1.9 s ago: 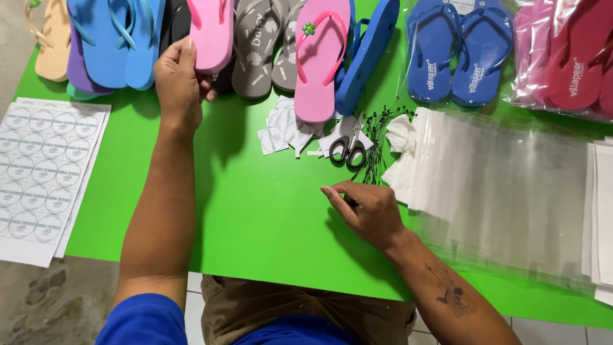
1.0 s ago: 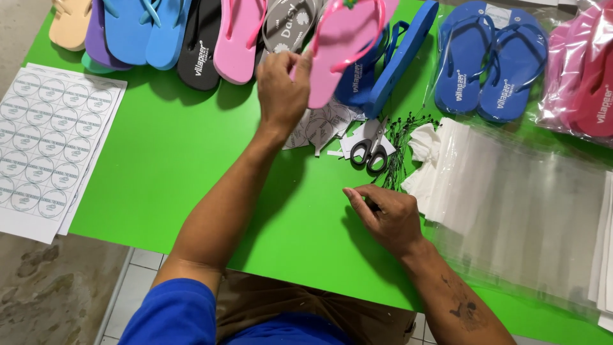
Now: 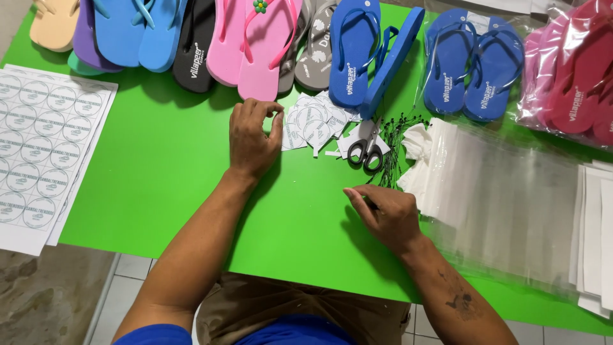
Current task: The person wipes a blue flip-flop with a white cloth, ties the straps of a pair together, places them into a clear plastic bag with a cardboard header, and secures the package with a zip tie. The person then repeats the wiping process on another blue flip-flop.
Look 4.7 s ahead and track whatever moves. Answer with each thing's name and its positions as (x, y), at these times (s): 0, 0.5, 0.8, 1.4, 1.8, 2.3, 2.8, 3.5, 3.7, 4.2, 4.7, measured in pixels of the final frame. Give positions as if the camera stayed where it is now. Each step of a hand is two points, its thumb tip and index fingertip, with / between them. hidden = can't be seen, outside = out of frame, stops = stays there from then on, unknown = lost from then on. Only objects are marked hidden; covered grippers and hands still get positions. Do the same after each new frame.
blue flip-flop: (393, 62) (393, 62) (416, 54) (348, 54) stops
blue flip-flop: (352, 51) (352, 51) (352, 51) (367, 68) (381, 37) (354, 89) (293, 142) (293, 143) (295, 143) (292, 146) (293, 151)
left hand: (281, 113)/(279, 111) (278, 108)/(279, 107) (278, 107)/(277, 106) (312, 124)/(297, 91) (321, 136)/(305, 95) (282, 108)/(293, 91) (269, 105)/(281, 119) (282, 117)/(282, 121) (283, 117)/(284, 119) (286, 118)/(294, 121) (295, 115)/(305, 122)
right hand: (348, 189)/(349, 192) (353, 90)/(411, 73) (412, 74)/(434, 47) (350, 79)/(391, 65) (370, 63)/(397, 59) (354, 122)/(350, 135) (301, 167)/(305, 182) (297, 169)/(302, 179) (302, 165)/(303, 182) (312, 166)/(309, 185) (399, 158)/(424, 131)

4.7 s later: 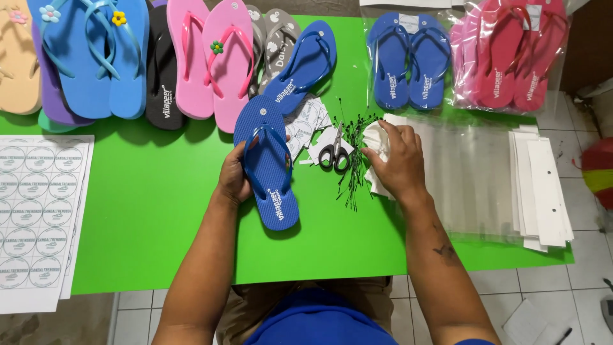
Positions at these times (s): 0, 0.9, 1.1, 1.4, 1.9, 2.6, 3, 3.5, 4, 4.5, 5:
blue flip-flop: (266, 163) (301, 128) (299, 121) (293, 111) (269, 90) (284, 119) (275, 115) (295, 116) (278, 112) (288, 95) (279, 100)
white wiping cloth: (376, 139) (319, 88) (333, 67) (325, 78) (324, 94) (309, 117) (291, 130) (330, 64) (277, 114) (309, 80) (288, 107)
left hand: (262, 130)/(272, 134) (297, 83)/(313, 101) (285, 66)/(307, 84) (267, 49)/(292, 73) (217, 30)/(268, 45) (246, 38)/(285, 68) (225, 43)/(269, 55) (275, 64)/(313, 71) (254, 61)/(270, 54) (267, 65)/(297, 58) (233, 51)/(250, 37)
right hand: (364, 151)/(381, 123) (303, 98)/(317, 84) (329, 71)/(339, 72) (316, 88)/(327, 85) (315, 100)/(322, 89) (320, 114)/(308, 109) (306, 131)/(292, 134) (333, 74)/(331, 60) (297, 116)/(278, 109) (324, 94)/(314, 80) (304, 122)/(293, 100)

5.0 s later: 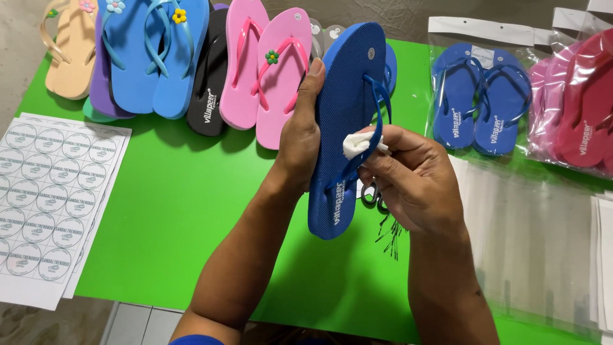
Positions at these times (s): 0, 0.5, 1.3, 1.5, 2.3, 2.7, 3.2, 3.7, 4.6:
blue flip-flop: (346, 129) (343, 126) (366, 164) (370, 174) (366, 177) (342, 129) (367, 137) (355, 144) (356, 149)
white wiping cloth: (362, 145) (360, 141) (469, 98) (470, 97) (393, 129) (437, 98) (431, 110) (425, 122) (431, 109)
left hand: (312, 76)/(325, 58) (297, 69)/(335, 57) (384, 144)/(388, 127) (383, 170)/(388, 147) (393, 163)/(392, 137) (338, 110)/(368, 86) (363, 137)/(377, 114) (329, 139)/(361, 116) (331, 145)/(362, 121)
right hand: (373, 160)/(366, 135) (368, 158)/(360, 133) (458, 115)/(469, 97) (455, 109)/(469, 100) (391, 135)/(400, 120) (448, 96)/(463, 105) (406, 112)/(410, 112) (439, 107)/(446, 101) (418, 106)/(431, 109)

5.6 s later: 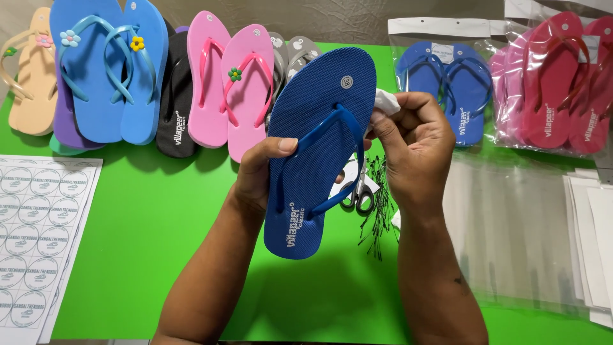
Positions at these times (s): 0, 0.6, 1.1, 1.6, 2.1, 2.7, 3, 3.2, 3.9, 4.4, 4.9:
blue flip-flop: (316, 153) (313, 156) (337, 160) (343, 169) (348, 177) (346, 172) (345, 170) (339, 161) (352, 160) (362, 144) (348, 131)
white wiping cloth: (385, 103) (389, 107) (413, 98) (351, 131) (366, 128) (438, 96) (390, 106) (324, 149) (415, 99) (400, 101) (351, 146)
left hand: (287, 146)/(320, 114) (292, 132)/(343, 108) (348, 161)/(350, 141) (359, 177)/(362, 149) (363, 189)/(367, 168) (359, 183)/(361, 149) (362, 181)/(361, 144) (354, 166)/(355, 138) (374, 170)/(367, 135) (372, 181)/(365, 137) (363, 165)/(360, 136)
right hand: (373, 116)/(388, 103) (398, 102)/(390, 100) (413, 100)/(426, 83) (359, 140)/(352, 125) (365, 136)/(368, 120) (422, 88)/(444, 77) (380, 108)/(393, 94) (325, 163)/(326, 139) (405, 112)/(424, 87) (388, 118)/(399, 90) (347, 158)/(349, 130)

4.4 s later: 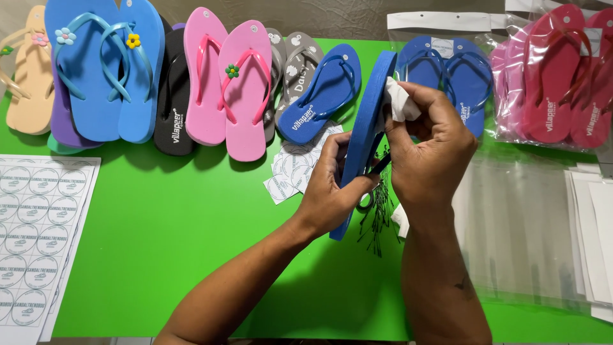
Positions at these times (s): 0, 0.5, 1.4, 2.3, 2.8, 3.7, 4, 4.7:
blue flip-flop: (362, 144) (348, 130) (340, 140) (332, 135) (356, 153) (330, 129) (340, 137) (323, 130)
white wiping cloth: (400, 101) (350, 146) (402, 111) (363, 127) (430, 97) (350, 157) (377, 130) (397, 130)
left hand: (372, 181)/(365, 137) (363, 165)/(360, 135) (355, 172)/(345, 128) (331, 158)/(334, 140) (354, 179)/(360, 147) (321, 156)/(325, 141) (336, 166)/(341, 139) (288, 124)/(316, 98)
right hand: (388, 118)/(399, 89) (347, 158)/(348, 130) (393, 124)/(409, 100) (348, 132)/(361, 121) (413, 93)/(434, 92) (338, 166)/(342, 153) (359, 133)/(373, 123) (389, 140)/(398, 114)

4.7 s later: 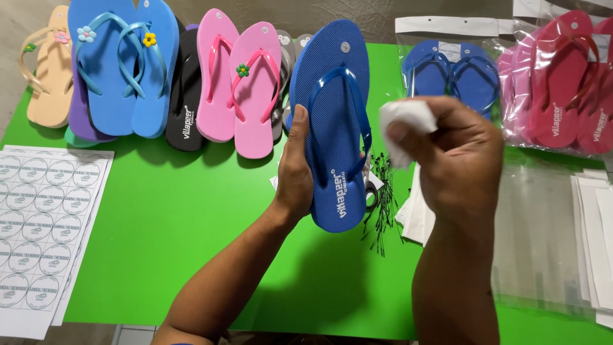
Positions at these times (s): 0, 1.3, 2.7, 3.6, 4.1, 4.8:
blue flip-flop: (332, 125) (297, 103) (290, 98) (282, 94) (299, 100) (318, 105)
white wiping cloth: (405, 124) (327, 160) (332, 158) (336, 157) (355, 160) (377, 120)
left hand: (299, 117)/(326, 94) (267, 118)/(288, 110) (247, 97)/(273, 64) (251, 91)/(289, 75) (256, 98)/(295, 64) (319, 130)/(325, 107)
right hand: (397, 133)/(406, 108) (332, 175)/(320, 150) (337, 163)/(326, 145) (342, 165)/(332, 146) (359, 173)/(358, 111) (368, 128)/(381, 110)

